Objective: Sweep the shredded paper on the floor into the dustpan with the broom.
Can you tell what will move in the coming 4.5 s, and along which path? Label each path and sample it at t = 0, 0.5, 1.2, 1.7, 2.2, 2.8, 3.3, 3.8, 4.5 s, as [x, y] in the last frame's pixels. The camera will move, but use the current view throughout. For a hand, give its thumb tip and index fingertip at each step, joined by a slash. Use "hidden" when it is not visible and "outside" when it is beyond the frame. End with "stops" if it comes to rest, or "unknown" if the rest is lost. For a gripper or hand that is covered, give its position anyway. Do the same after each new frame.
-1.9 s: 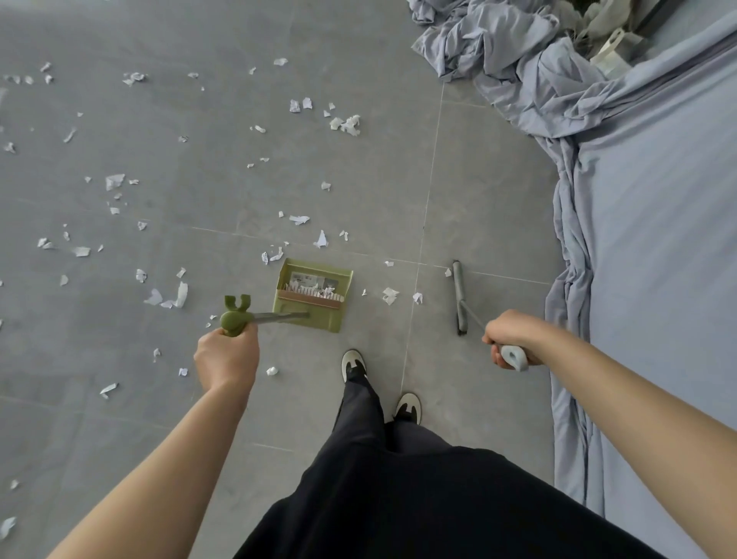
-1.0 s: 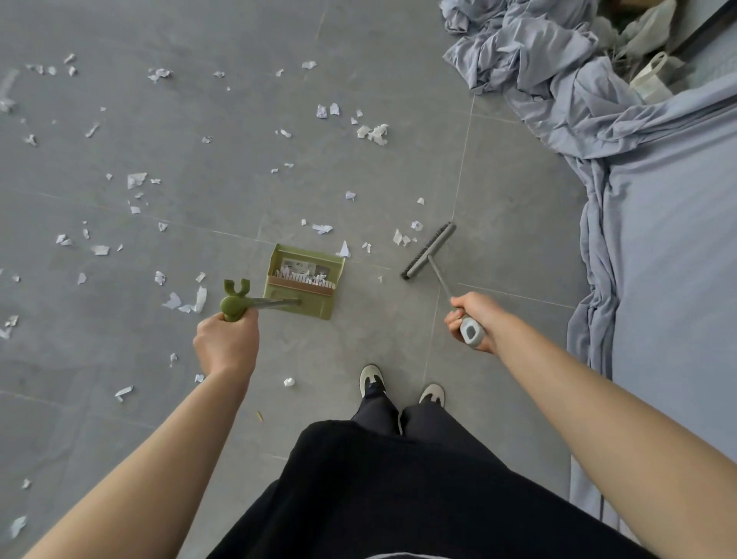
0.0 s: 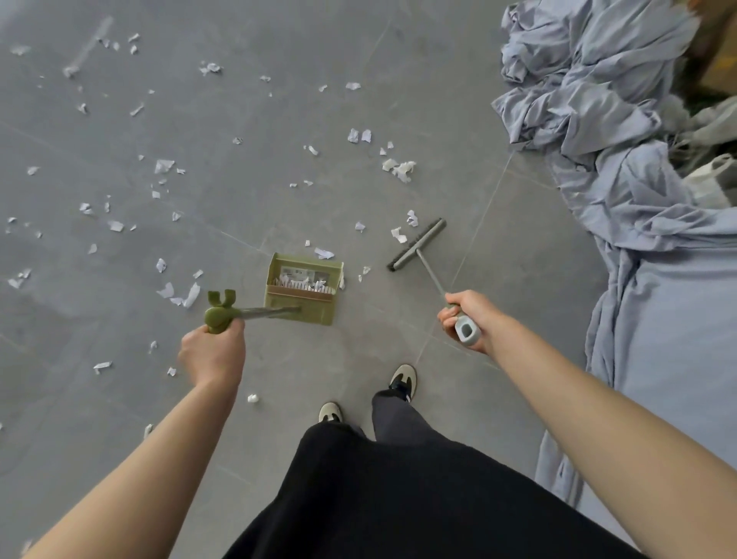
green long-handled dustpan: [302, 294] [326, 233] [291, 130] [281, 83] [296, 44] [286, 29] [276, 63] [273, 122] [305, 228]
gray broom: [419, 252] [469, 235] [395, 118] [407, 51] [362, 17] outside outside [324, 38] [318, 148]
cluster of white paper scraps: [400, 169] [400, 169] [400, 169] [400, 169] [337, 181] [323, 187] [313, 192] [313, 192] [302, 225]
left hand: [233, 318]/[235, 342] [258, 260]/[256, 281] [230, 152]/[230, 177] [226, 104]/[230, 130] [245, 63]/[251, 92] [253, 73]/[261, 94] [255, 104]/[267, 120] [272, 176]/[286, 186] [327, 288]/[341, 294]
right hand: [444, 301]/[448, 301] [478, 268]/[474, 262] [433, 127]/[440, 120] [438, 88]/[431, 88] [422, 12]/[420, 3] outside outside [360, 43]/[352, 40] [356, 113]/[353, 114]

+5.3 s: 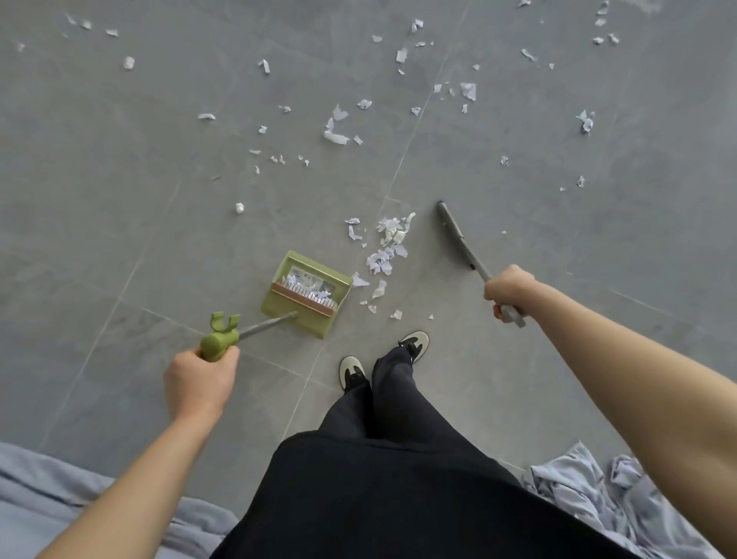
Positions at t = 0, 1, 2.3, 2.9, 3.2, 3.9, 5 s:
green long-handled dustpan: [305, 299] [294, 346] [308, 354] [316, 345] [314, 341] [280, 327] [296, 298]
gray broom: [461, 241] [401, 294] [391, 297] [381, 312] [360, 335] [359, 242] [345, 289]
cluster of white paper scraps: [388, 243] [359, 282] [349, 283] [335, 297] [323, 322] [298, 309] [315, 284]
left hand: [230, 350]/[223, 364] [238, 368]/[230, 381] [255, 365]/[248, 378] [261, 356]/[254, 371] [261, 348]/[255, 365] [222, 347]/[213, 365] [253, 316]/[248, 332]
right hand: [497, 293]/[496, 297] [474, 347]/[473, 354] [443, 355]/[443, 355] [462, 388]/[454, 390] [465, 387]/[468, 395] [409, 285]/[411, 292] [456, 341]/[457, 347]

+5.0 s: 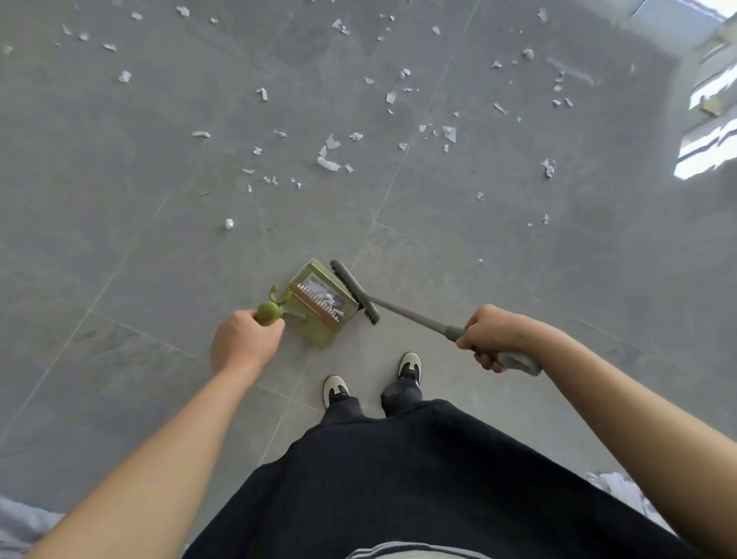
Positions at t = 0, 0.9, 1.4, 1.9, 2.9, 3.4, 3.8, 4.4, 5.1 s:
green long-handled dustpan: [317, 304] [413, 206] [420, 184] [383, 190] [263, 188] [285, 175] [331, 128] [351, 99] [234, 84]
gray broom: [365, 296] [580, 219] [552, 155] [502, 169] [367, 216] [397, 148] [513, 116] [503, 106] [343, 61]
cluster of white paper scraps: [324, 295] [417, 194] [423, 173] [384, 178] [263, 174] [285, 163] [330, 115] [350, 86] [232, 73]
left hand: [275, 320]/[269, 335] [361, 226]/[351, 240] [372, 207]/[363, 232] [340, 219]/[327, 244] [203, 221]/[202, 236] [230, 198]/[226, 215] [281, 146]/[274, 170] [297, 121]/[294, 149] [179, 111]/[176, 146]
right hand: [468, 346]/[469, 351] [597, 243]/[598, 237] [572, 181]/[572, 175] [520, 192]/[517, 192] [377, 249]/[377, 242] [422, 180]/[424, 173] [514, 145]/[510, 138] [508, 130]/[503, 126] [373, 81]/[368, 77]

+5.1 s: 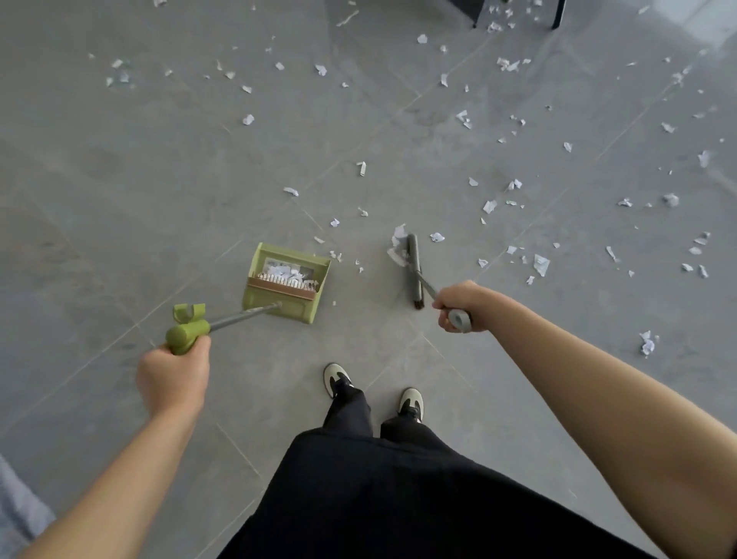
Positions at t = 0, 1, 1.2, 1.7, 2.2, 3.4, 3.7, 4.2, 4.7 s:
green long-handled dustpan: [286, 288] [280, 248] [288, 235] [275, 208] [259, 217] [253, 271] [253, 300] [243, 330] [243, 339]
gray broom: [418, 274] [452, 204] [427, 188] [362, 149] [371, 154] [308, 150] [286, 194] [255, 219] [270, 255]
cluster of white paper scraps: [288, 275] [279, 236] [285, 223] [272, 195] [255, 204] [250, 259] [249, 288] [241, 317] [241, 325]
left hand: [205, 338]/[199, 349] [214, 290]/[208, 317] [226, 277]/[222, 305] [221, 256]/[225, 284] [222, 277]/[227, 296] [206, 343]/[213, 374] [199, 375]/[204, 398] [192, 403]/[190, 433] [189, 411]/[187, 441]
right hand: [443, 309]/[439, 301] [475, 227]/[472, 222] [455, 212]/[449, 207] [421, 171]/[418, 163] [411, 177]/[410, 174] [371, 167]/[375, 169] [372, 198]/[374, 200] [347, 202]/[348, 202] [368, 199]/[362, 203]

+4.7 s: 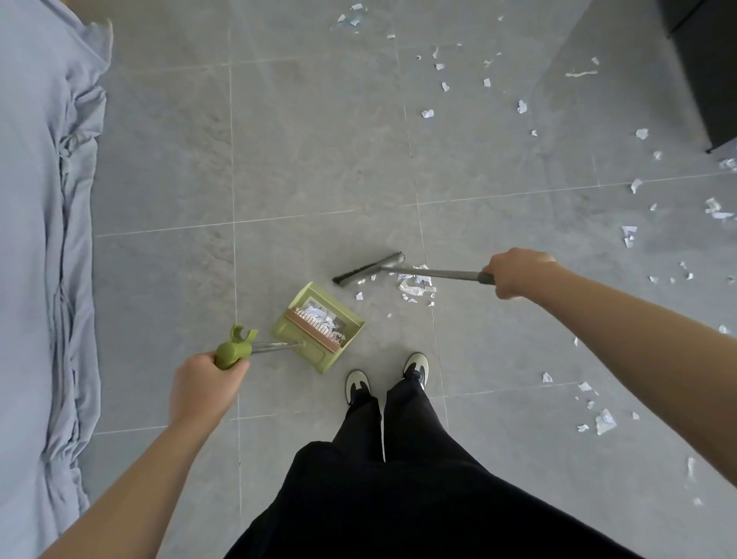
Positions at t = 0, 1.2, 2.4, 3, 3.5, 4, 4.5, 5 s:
green long-handled dustpan: [317, 330] [325, 344] [326, 341] [342, 319] [383, 278] [401, 241] [363, 165] [331, 140]
gray broom: [381, 269] [436, 303] [355, 330] [378, 307] [468, 267] [491, 287] [406, 254] [403, 219]
cluster of white paper scraps: [322, 317] [333, 335] [331, 329] [349, 308] [390, 268] [408, 228] [368, 152] [338, 129]
left hand: [241, 359]/[226, 386] [249, 359]/[237, 383] [271, 348]/[262, 363] [281, 338]/[273, 353] [323, 299]/[318, 314] [325, 260]/[321, 278] [292, 188]/[287, 208] [269, 148]/[259, 165]
right hand: [503, 284]/[492, 280] [504, 336]/[502, 332] [441, 405]/[438, 406] [478, 372]/[474, 373] [556, 337]/[559, 335] [573, 337]/[572, 338] [499, 293]/[499, 293] [504, 262]/[502, 260]

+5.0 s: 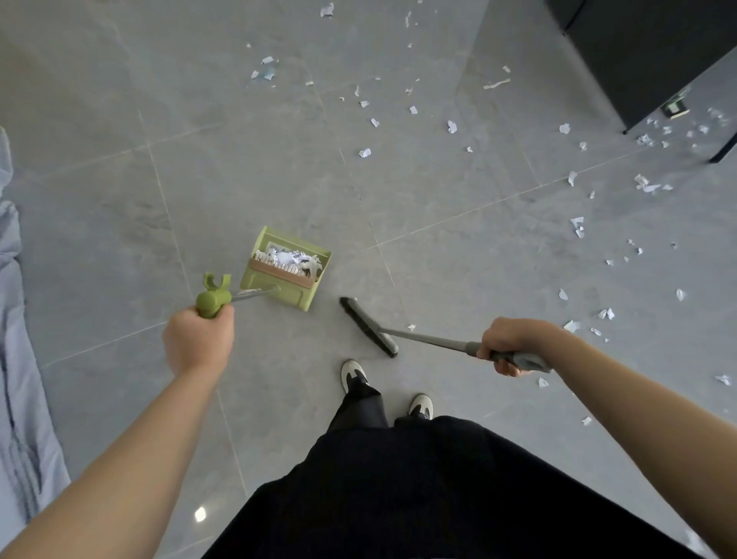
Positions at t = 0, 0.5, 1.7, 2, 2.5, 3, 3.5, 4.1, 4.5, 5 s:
green long-handled dustpan: [284, 272] [306, 262] [348, 137] [317, 115] [249, 72] [257, 36] outside outside outside outside
gray broom: [379, 330] [418, 281] [501, 195] [422, 153] [354, 60] [414, 53] [453, 9] outside outside outside
cluster of white paper scraps: [289, 259] [314, 252] [353, 126] [322, 104] [256, 63] [262, 27] outside outside outside outside
left hand: [221, 306]/[214, 324] [236, 285]/[228, 304] [284, 145]/[270, 174] [249, 118]/[240, 139] [186, 80]/[177, 97] [190, 39]/[182, 57] outside/[229, 1] outside outside outside
right hand: [490, 358]/[488, 358] [507, 342]/[506, 347] [522, 231]/[516, 231] [443, 182]/[436, 179] [381, 100]/[379, 101] [431, 87]/[430, 78] [469, 28]/[468, 16] outside outside outside

